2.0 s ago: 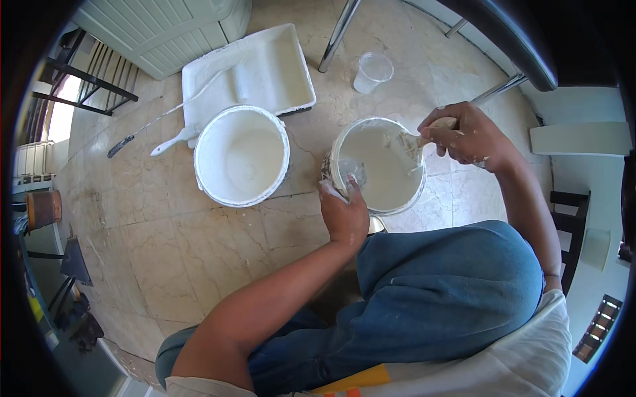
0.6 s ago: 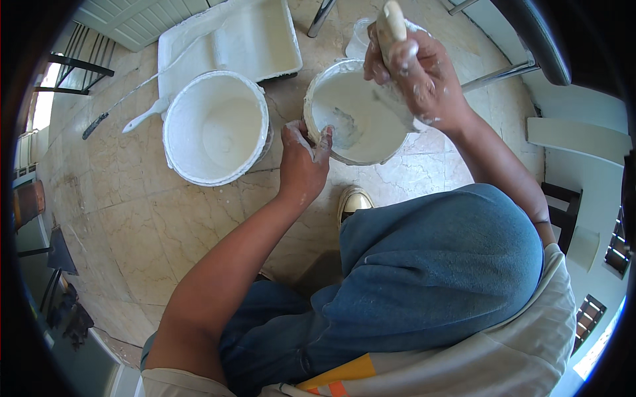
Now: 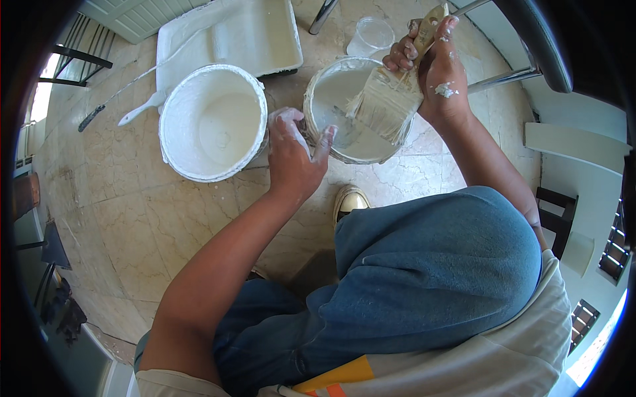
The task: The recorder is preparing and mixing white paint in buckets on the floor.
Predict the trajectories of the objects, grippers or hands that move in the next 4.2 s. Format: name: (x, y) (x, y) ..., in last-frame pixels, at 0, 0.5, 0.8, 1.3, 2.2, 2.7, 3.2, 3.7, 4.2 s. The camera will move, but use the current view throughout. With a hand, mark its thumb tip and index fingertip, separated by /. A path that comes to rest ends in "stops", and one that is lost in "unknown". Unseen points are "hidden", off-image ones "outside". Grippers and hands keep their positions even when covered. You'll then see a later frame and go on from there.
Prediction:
wide wooden-handled paintbrush: (399, 84) (405, 84) (412, 83) (414, 85) (416, 83) (402, 72) (436, 59) (421, 65) (419, 134)
left hand: (332, 129)/(301, 119) (357, 121)/(337, 90) (352, 124)/(337, 94) (358, 128)/(338, 96) (377, 140)/(344, 90) (349, 122)/(316, 93) (362, 152)/(345, 119) (334, 193)/(348, 156) (332, 143)/(304, 131)
right hand: (458, 20)/(412, 35) (473, 25)/(414, 38) (481, 26)/(424, 37) (485, 27)/(429, 37) (495, 34)/(436, 40) (446, 48)/(400, 48) (452, 20)/(414, 10) (417, 35)/(390, 32) (367, 108)/(376, 104)

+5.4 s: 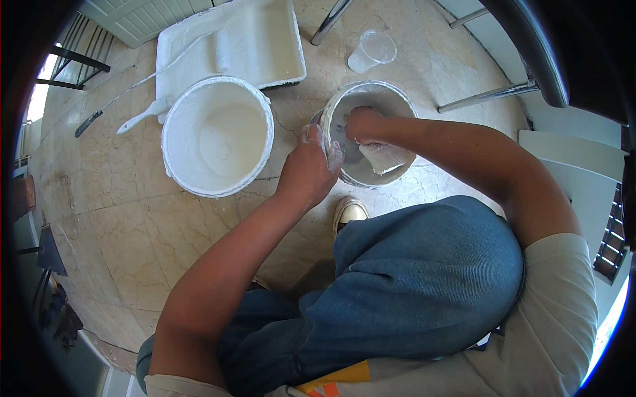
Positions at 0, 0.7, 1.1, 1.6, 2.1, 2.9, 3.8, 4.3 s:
wide wooden-handled paintbrush: (376, 149) (373, 141) (372, 160) (372, 138) (372, 155) (364, 163) (363, 152) (364, 161)
left hand: (336, 147)/(317, 132) (335, 145)/(315, 138) (337, 146)/(316, 141) (342, 146)/(321, 139) (340, 147)/(318, 140) (337, 150)/(315, 143) stops
right hand: (352, 135)/(355, 134) (352, 136)/(350, 134) (342, 149)/(345, 148) (365, 129)/(350, 127) (348, 143)/(350, 140) (352, 147)/(341, 144) (338, 135)/(334, 132) (346, 146)/(339, 147)

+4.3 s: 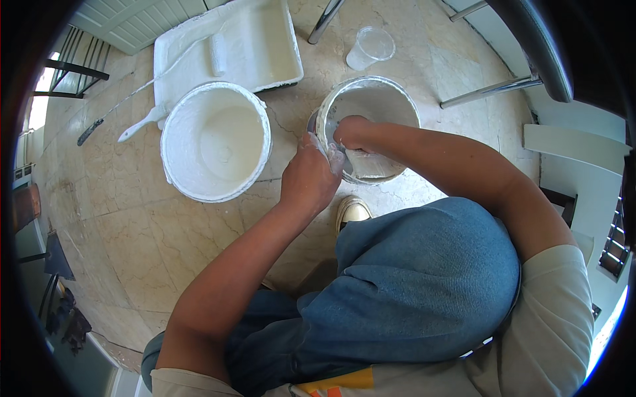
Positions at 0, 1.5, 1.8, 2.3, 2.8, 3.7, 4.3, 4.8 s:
wide wooden-handled paintbrush: (366, 159) (374, 153) (365, 157) (363, 155) (363, 153) (356, 168) (353, 169) (362, 157)
left hand: (333, 148)/(313, 145) (339, 149)/(316, 143) (338, 147)/(315, 143) (335, 146)/(323, 140) (361, 169)/(332, 168) (338, 133)/(328, 113) (333, 139)/(322, 117) (331, 137)/(312, 118)
right hand: (347, 145)/(341, 145) (356, 140)/(350, 140) (348, 147)/(344, 143) (339, 134)/(341, 131) (344, 136)/(338, 136) (340, 143)/(341, 137) (327, 146)/(334, 144) (349, 144)/(345, 143)

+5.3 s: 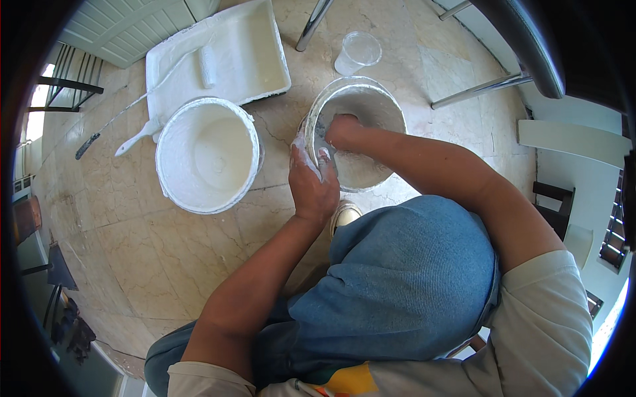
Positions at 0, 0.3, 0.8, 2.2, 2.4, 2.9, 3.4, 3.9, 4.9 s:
wide wooden-handled paintbrush: (351, 163) (358, 155) (365, 152) (350, 157) (364, 153) (365, 158) (358, 141) (359, 166) (352, 171)
left hand: (321, 152)/(304, 136) (323, 148)/(303, 133) (323, 145)/(300, 134) (325, 150)/(307, 130) (327, 150)/(309, 128) (324, 150)/(308, 125) (339, 157)/(303, 143) (331, 124)/(321, 99) (328, 122)/(318, 103)
right hand: (330, 142)/(336, 138) (335, 133)/(340, 128) (341, 141)/(344, 139) (349, 146)/(336, 142) (343, 141)/(342, 141) (340, 145)/(338, 145) (333, 118)/(331, 124) (343, 152)/(345, 152) (318, 153)/(312, 154)

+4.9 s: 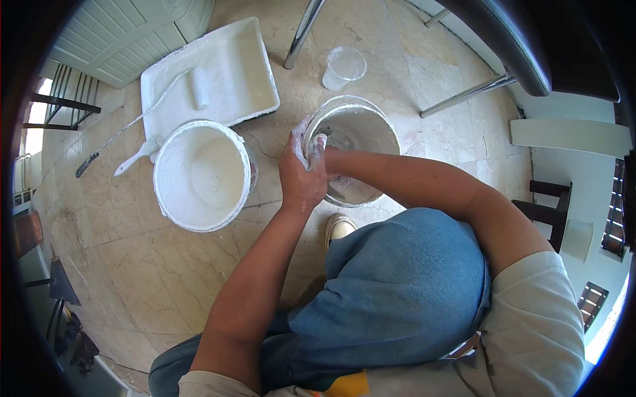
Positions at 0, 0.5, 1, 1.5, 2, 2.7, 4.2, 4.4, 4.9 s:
paint bucket with grey residue: (351, 153) (348, 154) (346, 155) (346, 156) (350, 154) (349, 153) (359, 159) (360, 148) (364, 135)
wide wooden-handled paintbrush: (343, 185) (338, 178) (337, 192) (366, 180) (368, 160) (414, 140) (341, 124) stops
left hand: (312, 140)/(302, 122) (302, 139)/(302, 124) (300, 138)/(301, 122) (300, 139)/(302, 124) (307, 135)/(304, 122) (310, 134)/(298, 127) (328, 149)/(307, 155) (331, 135)/(308, 148) (335, 108)/(315, 122)
right hand: (308, 170)/(302, 171) (321, 156)/(321, 153) (319, 178)/(318, 174) (349, 174)/(347, 175) (328, 141)/(336, 142) (370, 107)/(382, 110) (383, 50)/(373, 57) (370, 26)/(367, 29) outside

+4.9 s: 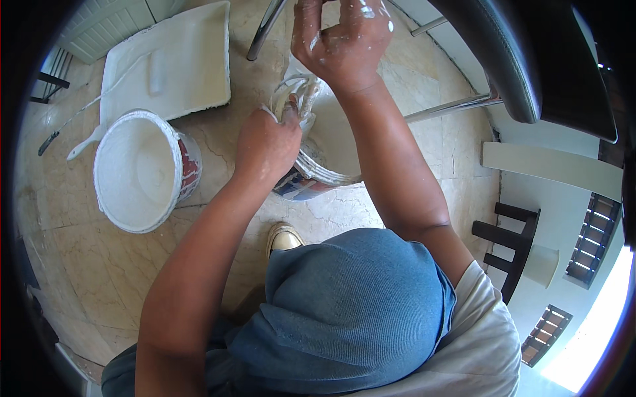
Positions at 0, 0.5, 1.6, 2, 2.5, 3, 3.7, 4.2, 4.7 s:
paint bucket with grey residue: (322, 141) (321, 143) (313, 155) (319, 161) (327, 157) stops
wide wooden-handled paintbrush: (308, 99) (308, 99) (308, 99) (297, 127) (315, 129) (317, 151) (321, 135) (312, 133) (308, 135)
left hand: (294, 107)/(271, 121) (297, 92)/(275, 111) (276, 130)/(254, 140) (287, 153)/(270, 162) (302, 176)/(294, 177) (294, 174)/(286, 177) (293, 176)/(284, 172) (298, 176)/(285, 170) (298, 177)/(286, 169)
right hand: outside (309, 20)/(317, 4) (434, 54)/(412, 50) (318, 102)/(328, 108) (306, 139)/(318, 129) (327, 157)/(334, 150) (337, 154)/(338, 133) (332, 143)/(330, 121) (328, 139)/(327, 123)

